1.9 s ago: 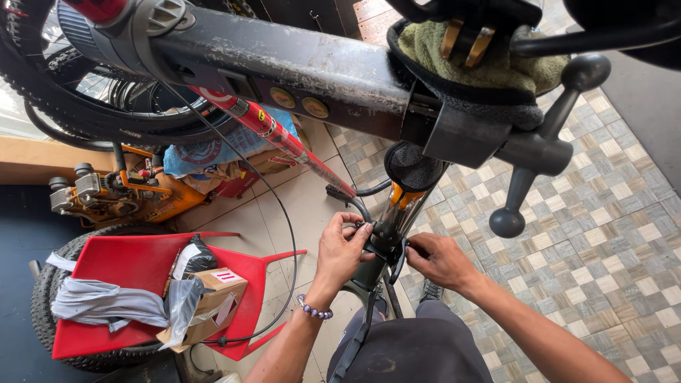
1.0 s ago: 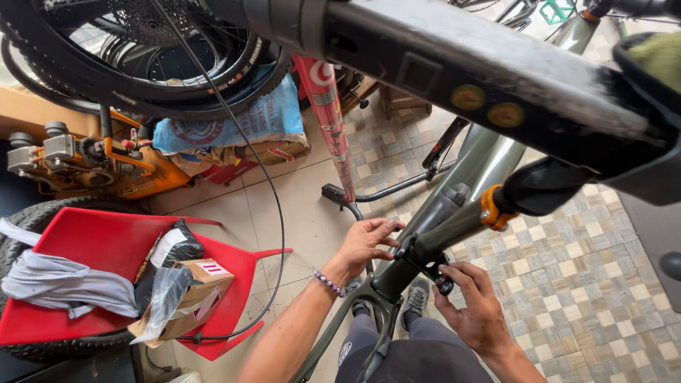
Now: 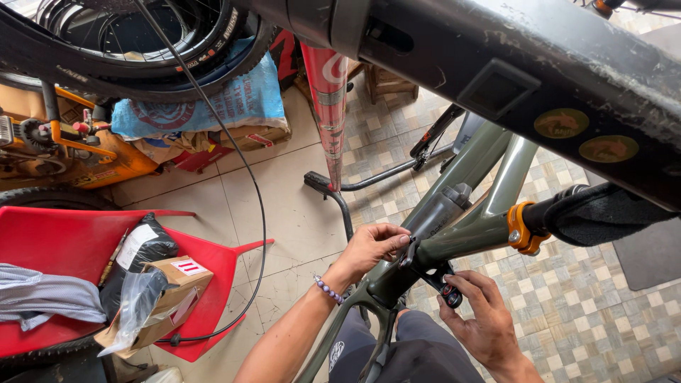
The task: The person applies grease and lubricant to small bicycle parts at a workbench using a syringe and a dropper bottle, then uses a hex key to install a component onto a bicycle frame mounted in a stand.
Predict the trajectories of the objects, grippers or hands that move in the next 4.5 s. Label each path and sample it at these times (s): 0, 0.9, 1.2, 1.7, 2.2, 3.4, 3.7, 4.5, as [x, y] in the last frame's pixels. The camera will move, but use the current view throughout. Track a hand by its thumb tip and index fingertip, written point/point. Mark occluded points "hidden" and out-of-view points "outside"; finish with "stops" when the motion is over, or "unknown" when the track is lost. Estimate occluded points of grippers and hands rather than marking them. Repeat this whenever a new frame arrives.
black suspension rocker link: [429, 271] [429, 271] [428, 272] [427, 274] [427, 276] [422, 268] [423, 268] [415, 250]
left hand: [407, 238]/[410, 236] [406, 244]/[414, 230] [408, 238]/[412, 233] [405, 247]/[416, 237] [413, 246]/[417, 239] [406, 231]/[407, 235] [406, 241]/[412, 237] [469, 375]/[437, 363]
right hand: [440, 304]/[449, 277] [441, 304]/[448, 274] [443, 305]/[449, 276] [443, 312]/[448, 278] [443, 314]/[449, 280] [443, 313]/[447, 281] [443, 315]/[446, 284] outside

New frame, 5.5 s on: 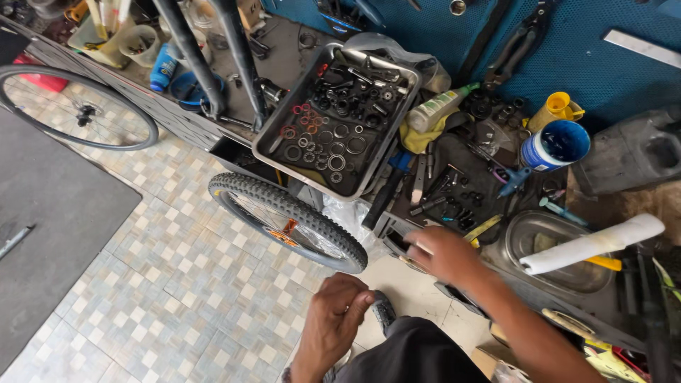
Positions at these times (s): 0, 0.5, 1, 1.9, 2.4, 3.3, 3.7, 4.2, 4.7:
left hand: [369, 297]/[361, 310] [329, 303]/[335, 312] outside outside outside outside outside outside outside

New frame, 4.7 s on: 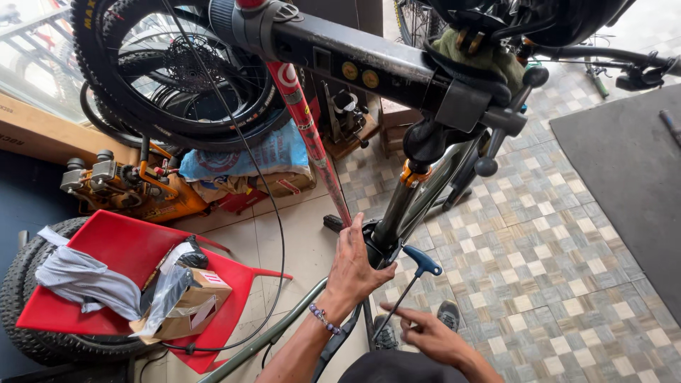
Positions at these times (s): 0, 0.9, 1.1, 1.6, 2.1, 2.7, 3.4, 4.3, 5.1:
blue T-handle hex key: [420, 266] [426, 262] [422, 265] [420, 264] [415, 261] [414, 257] [360, 243] [341, 210] [344, 207]
black suspension rocker link: [381, 240] [380, 246] [380, 242] [380, 244] [379, 245] [379, 245] [359, 234] stops
left hand: [395, 269]/[359, 213] [394, 269]/[358, 214] [395, 268]/[358, 213] [394, 269]/[358, 216] [393, 271]/[358, 217] [393, 274]/[357, 221] [410, 262]/[401, 251] [344, 205]/[337, 206] [346, 202]/[338, 206]
right hand: [411, 331]/[396, 306] [459, 252]/[458, 216] [415, 296]/[413, 282] [417, 308]/[398, 286] [399, 296]/[414, 285] [431, 262]/[431, 278] [381, 249]/[362, 242] [438, 148]/[432, 140] [340, 197]/[339, 203]

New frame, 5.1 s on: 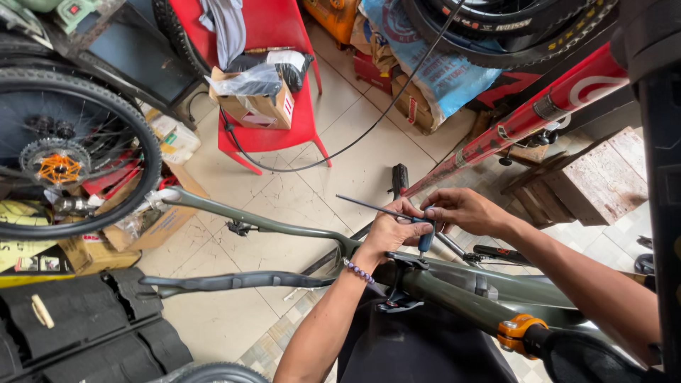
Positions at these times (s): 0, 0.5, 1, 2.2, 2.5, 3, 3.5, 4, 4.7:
blue T-handle hex key: [420, 223] [419, 227] [422, 229] [431, 234] [422, 233] [428, 232] [421, 232] [421, 235] [428, 233]
left hand: [427, 225]/[417, 217] [422, 229]/[413, 221] [413, 223]/[418, 222] [400, 245]/[399, 244] [402, 250]/[401, 249] [413, 264]/[406, 252] [405, 261]/[401, 253] [401, 259]/[399, 252] [399, 257]/[397, 251]
right hand: [429, 213]/[422, 211] [426, 214]/[417, 212] [428, 218]/[417, 219] [459, 253]/[448, 226] [413, 224]/[395, 220] [437, 220]/[433, 229] [412, 200]/[410, 232] [430, 199]/[412, 232] [431, 209]/[419, 221]

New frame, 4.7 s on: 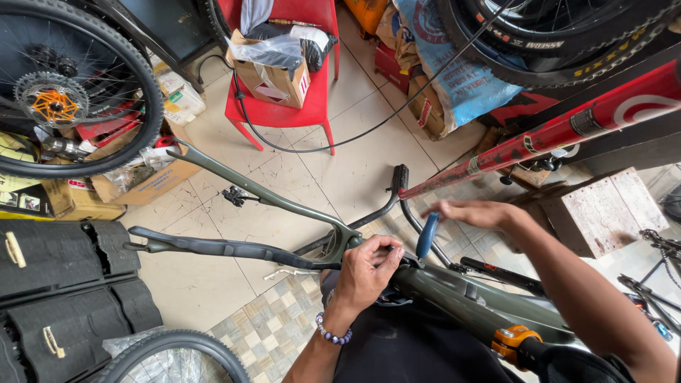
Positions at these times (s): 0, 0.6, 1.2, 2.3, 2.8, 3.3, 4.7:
blue T-handle hex key: [429, 232] [428, 232] [430, 233] [428, 232] [426, 233] [427, 233] [454, 222]
left hand: [400, 250]/[398, 244] [398, 248]/[396, 244] [399, 251]/[398, 245] [401, 254]/[398, 246] [406, 256]/[402, 248] [395, 251]/[390, 242] [419, 264]/[413, 257]
right hand: [438, 209]/[421, 220] [453, 214]/[435, 221] [476, 254]/[471, 259] [479, 258]/[447, 231] [486, 251]/[447, 227] [460, 249]/[436, 223] [475, 239]/[470, 221]

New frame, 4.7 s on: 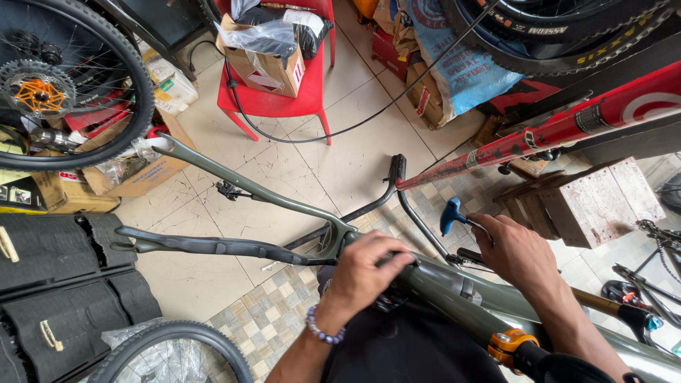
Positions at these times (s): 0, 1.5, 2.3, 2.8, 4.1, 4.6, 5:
black suspension rocker link: [387, 281] [388, 281] [415, 285] [413, 286] [413, 287] [416, 286] [387, 277]
left hand: [416, 261]/[411, 254] [411, 258]/[400, 250] [440, 275]/[426, 263] [440, 273]/[425, 260] [438, 273]/[423, 260] [442, 273]/[424, 262] [399, 250]/[383, 243]

